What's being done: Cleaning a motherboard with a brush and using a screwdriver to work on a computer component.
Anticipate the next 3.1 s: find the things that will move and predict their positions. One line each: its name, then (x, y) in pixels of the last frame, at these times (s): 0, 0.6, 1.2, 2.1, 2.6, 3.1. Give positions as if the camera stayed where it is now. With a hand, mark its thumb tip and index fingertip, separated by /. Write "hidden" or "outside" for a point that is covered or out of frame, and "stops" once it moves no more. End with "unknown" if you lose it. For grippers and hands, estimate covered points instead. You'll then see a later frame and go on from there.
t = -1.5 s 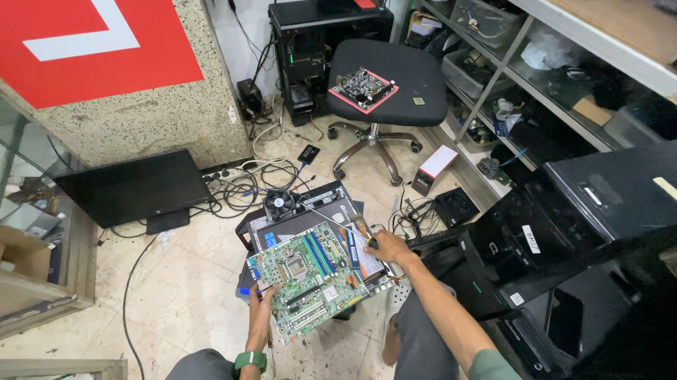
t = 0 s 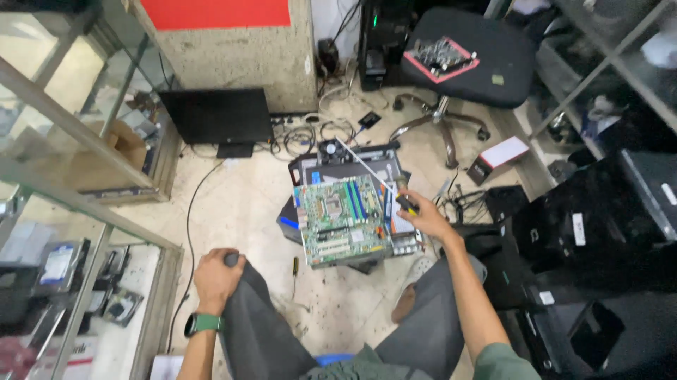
long screwdriver with yellow and black handle: (383, 184) (372, 188) (344, 148) (354, 148) (349, 159) (346, 155)
left hand: (242, 255)/(237, 253) (330, 219)/(316, 180) (339, 173)/(343, 171) (341, 180)/(347, 179) (344, 176)/(343, 184) (347, 174)/(346, 182)
right hand: (399, 216)/(398, 191) (392, 202)/(405, 180) (335, 143)/(333, 138) (343, 159)/(340, 161) (339, 165)/(345, 163) (339, 165)/(339, 162)

